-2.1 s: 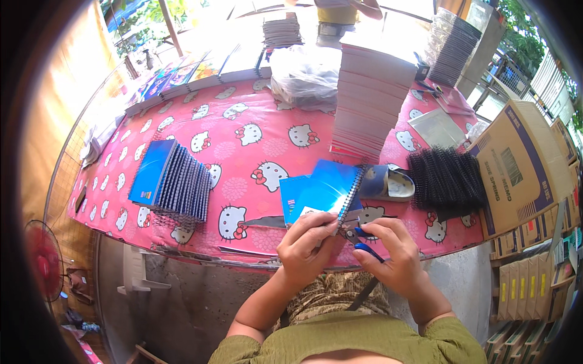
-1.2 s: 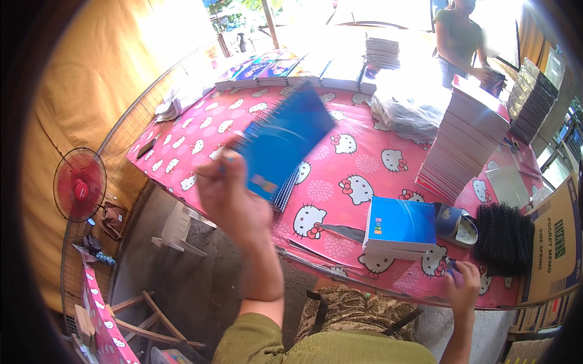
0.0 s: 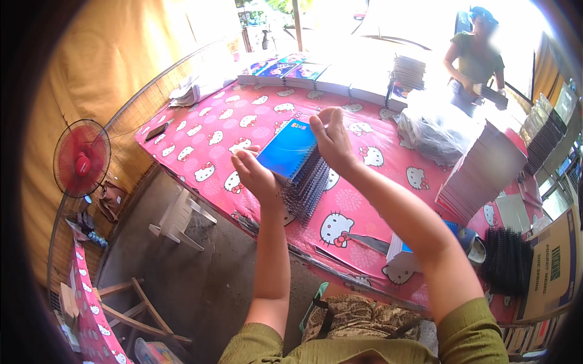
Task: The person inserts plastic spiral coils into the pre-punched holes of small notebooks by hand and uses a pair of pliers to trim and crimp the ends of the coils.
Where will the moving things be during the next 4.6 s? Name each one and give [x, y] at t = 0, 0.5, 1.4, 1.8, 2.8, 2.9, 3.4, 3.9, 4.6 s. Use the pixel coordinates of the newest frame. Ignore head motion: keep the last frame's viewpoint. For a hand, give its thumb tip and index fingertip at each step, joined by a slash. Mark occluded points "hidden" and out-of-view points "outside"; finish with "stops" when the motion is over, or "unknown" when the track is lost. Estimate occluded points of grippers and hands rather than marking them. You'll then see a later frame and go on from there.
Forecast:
blue pocket notebook: [454, 234] [454, 234] [449, 232] [447, 231] [458, 242] [462, 243] [481, 251] [480, 246] [471, 247]
left hand: [235, 150]/[251, 151] [348, 222]/[337, 192] [378, 231]/[376, 218] [379, 230]/[377, 218] [409, 236]/[424, 215] [419, 233]/[434, 215] [438, 238]/[444, 232] [452, 245]/[449, 232] [447, 244]/[450, 230]
right hand: [310, 118]/[320, 118] [444, 236]/[450, 228] [407, 259]/[395, 247] [410, 255]/[398, 246] [432, 251]/[443, 237] [432, 250]/[443, 237] [513, 241]/[518, 242] [470, 255]/[476, 243] [462, 249]/[472, 238]

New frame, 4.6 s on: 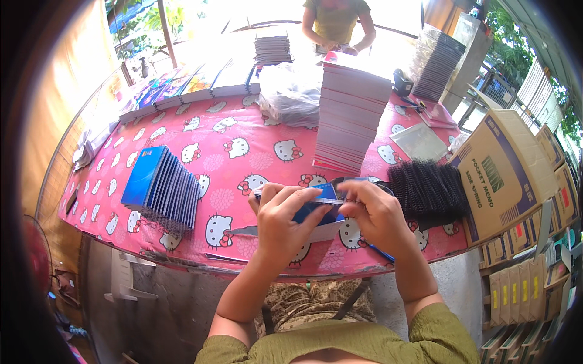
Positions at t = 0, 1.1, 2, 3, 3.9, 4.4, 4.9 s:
blue pocket notebook: [308, 208] [307, 212] [317, 203] [296, 182] [267, 199] [141, 174] [141, 174]
blue-handled pliers: [375, 248] [375, 248] [375, 248] [378, 237] [361, 245] [378, 244] [378, 244]
blue slide sandal: [357, 185] [360, 192] [341, 162] [364, 189] stops
black spiral coil: [341, 202] [359, 210] [339, 189] [319, 176] [270, 182] [154, 176] [154, 176]
left hand: [323, 207]/[316, 192] [325, 214]/[318, 200] [305, 191]/[290, 170] [308, 228]/[294, 224] [238, 212]/[220, 222] [118, 183]/[115, 187] [281, 171]/[285, 153]
right hand: [338, 207]/[347, 191] [376, 192]/[382, 184] [357, 174]/[350, 153] [375, 256]/[382, 230] [355, 257]/[358, 239] [444, 169]/[453, 167] [432, 176]/[442, 176]

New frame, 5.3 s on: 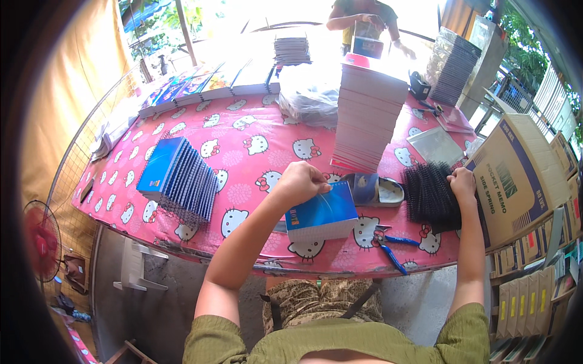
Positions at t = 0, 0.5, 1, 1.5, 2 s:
black spiral coil: hidden [427, 169] [342, 172] [350, 165] [357, 171]
left hand: [328, 188]/[325, 184] [323, 183]/[321, 178] [308, 182]/[318, 175] [311, 186]/[310, 177] [306, 184]/[307, 177]
right hand: [449, 176]/[455, 176] [428, 168]/[435, 160] [342, 189]/[339, 177] [347, 189]/[338, 179] [345, 192]/[334, 182]

